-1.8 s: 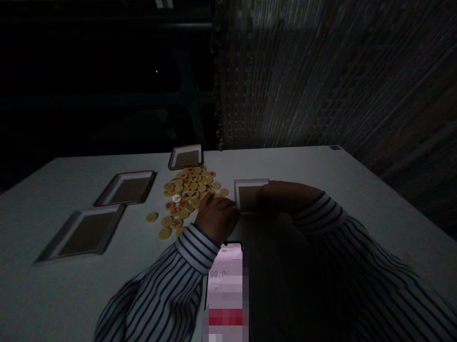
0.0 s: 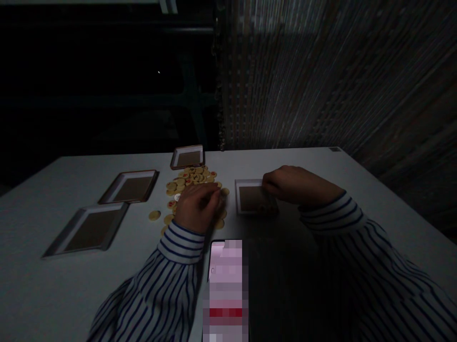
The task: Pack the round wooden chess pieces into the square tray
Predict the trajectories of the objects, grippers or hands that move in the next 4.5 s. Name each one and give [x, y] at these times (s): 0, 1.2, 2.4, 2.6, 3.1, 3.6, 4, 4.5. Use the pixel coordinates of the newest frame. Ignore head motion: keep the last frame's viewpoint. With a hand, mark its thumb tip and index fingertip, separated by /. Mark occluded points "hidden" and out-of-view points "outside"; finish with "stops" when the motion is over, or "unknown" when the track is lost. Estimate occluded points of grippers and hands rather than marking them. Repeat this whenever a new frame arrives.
round wooden chess piece with red character: hidden hidden hidden hidden [188, 206] [180, 227] [173, 243] [175, 242]
left hand: [219, 193]/[220, 190] [158, 192]/[161, 188] [187, 209]/[185, 195] [190, 209]/[187, 197] [189, 211]/[190, 203] unknown
right hand: [266, 185]/[270, 189] [212, 210]/[212, 208] [195, 199]/[196, 198] [194, 199]/[194, 198] [195, 198]/[195, 199] [197, 193]/[198, 194] [202, 200]/[202, 200] [192, 206]/[191, 205]

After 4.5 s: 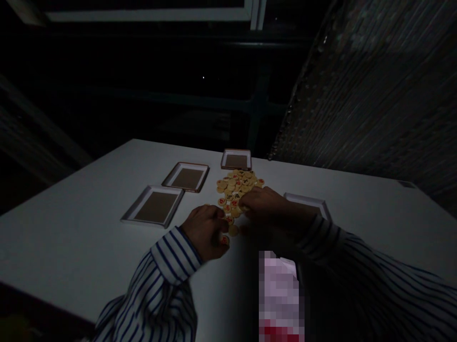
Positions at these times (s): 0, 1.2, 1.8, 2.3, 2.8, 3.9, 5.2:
round wooden chess piece with red character: hidden [235, 199] [226, 204] [209, 218] [209, 220] hidden hidden
left hand: [225, 243]/[227, 232] [228, 214]/[225, 202] [227, 210]/[228, 200] [210, 221]/[213, 214] [208, 224]/[212, 214] [251, 211]/[254, 206] [247, 210]/[253, 205]
right hand: [246, 210]/[242, 208] [238, 205]/[236, 197] [229, 206]/[232, 196] [243, 202]/[247, 199] [274, 228]/[268, 224] [273, 239]/[267, 231] [264, 234]/[261, 235]

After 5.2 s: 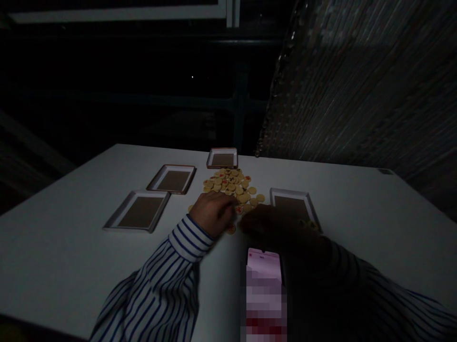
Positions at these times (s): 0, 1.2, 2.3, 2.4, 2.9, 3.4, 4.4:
round wooden chess piece with black character: hidden [248, 205] [253, 200] [255, 198] [278, 190] [282, 198] [284, 204]
left hand: [231, 208]/[237, 203] [246, 207]/[245, 201] [255, 200]/[250, 194] [258, 199]/[253, 193] [280, 189]/[275, 184] [285, 200]/[280, 195] [284, 202]/[279, 200]
right hand: [247, 230]/[245, 231] [260, 200]/[257, 202] [288, 197]/[279, 196] [289, 196]/[280, 196] [303, 191]/[292, 191] [296, 199]/[287, 196] [292, 202]/[280, 201]

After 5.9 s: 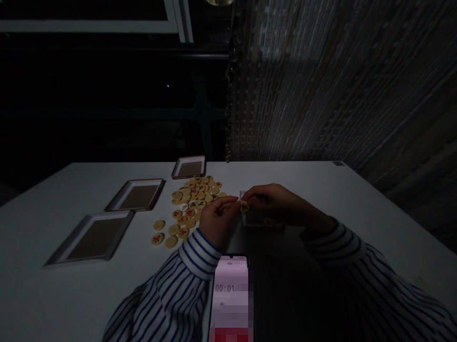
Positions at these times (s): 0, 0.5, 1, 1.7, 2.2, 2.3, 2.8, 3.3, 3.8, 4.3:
left hand: [242, 204]/[238, 201] [244, 207]/[239, 202] [243, 203]/[235, 200] [247, 207]/[243, 204] [245, 207]/[242, 204] [243, 206]/[240, 203] [241, 203]/[237, 200] [242, 205]/[238, 201] [241, 218]/[243, 212] [244, 226]/[247, 222]
right hand: [250, 205]/[242, 203] [250, 204]/[243, 203] [249, 204]/[242, 199] [252, 203]/[244, 201] [251, 203]/[243, 202] [250, 202]/[242, 201] [244, 209]/[238, 199] [245, 209]/[240, 200] [255, 216]/[253, 210] [259, 221]/[260, 220]

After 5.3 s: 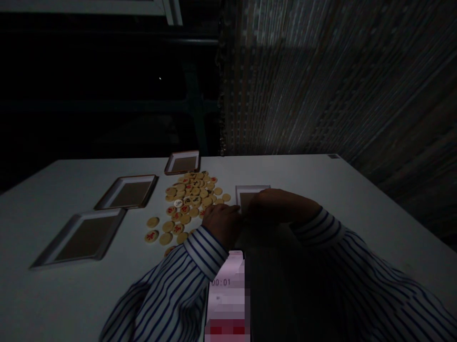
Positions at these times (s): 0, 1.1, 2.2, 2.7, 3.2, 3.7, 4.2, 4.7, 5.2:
left hand: [240, 221]/[243, 220] [240, 221]/[243, 220] [240, 221]/[242, 220] [240, 221]/[243, 220] [238, 215]/[241, 209] [209, 190]/[207, 185] [178, 192]/[179, 191] [192, 203]/[194, 198] [188, 204]/[191, 198]
right hand: [254, 216]/[251, 216] [253, 217]/[246, 214] [265, 215]/[267, 216] [274, 210]/[272, 214] [263, 192]/[265, 194] [260, 186]/[253, 182] [250, 188]/[247, 186] [224, 202]/[221, 199] [207, 206]/[209, 200]

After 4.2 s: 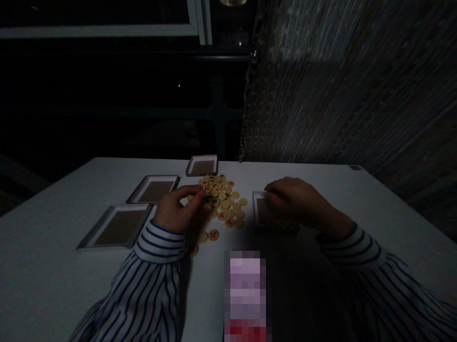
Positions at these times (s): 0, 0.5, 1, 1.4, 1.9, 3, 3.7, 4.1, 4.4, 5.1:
round wooden chess piece with black character: hidden hidden hidden hidden [217, 200] [217, 200] [217, 199] [222, 201] [229, 201] [253, 196]
left hand: [204, 193]/[203, 192] [214, 205]/[215, 200] [210, 205]/[212, 199] [210, 205]/[212, 199] [212, 206]/[213, 196] [215, 200]/[214, 197] [215, 199]/[214, 195] [220, 201]/[219, 197] [228, 202]/[226, 198] [250, 195]/[248, 192]
right hand: [270, 194]/[266, 192] [243, 206]/[240, 203] [226, 208]/[227, 204] [226, 207]/[227, 205] [220, 201]/[221, 200] [221, 198]/[221, 198] [225, 200]/[224, 196] [240, 202]/[237, 199] [248, 200]/[243, 197] [268, 193]/[260, 194]

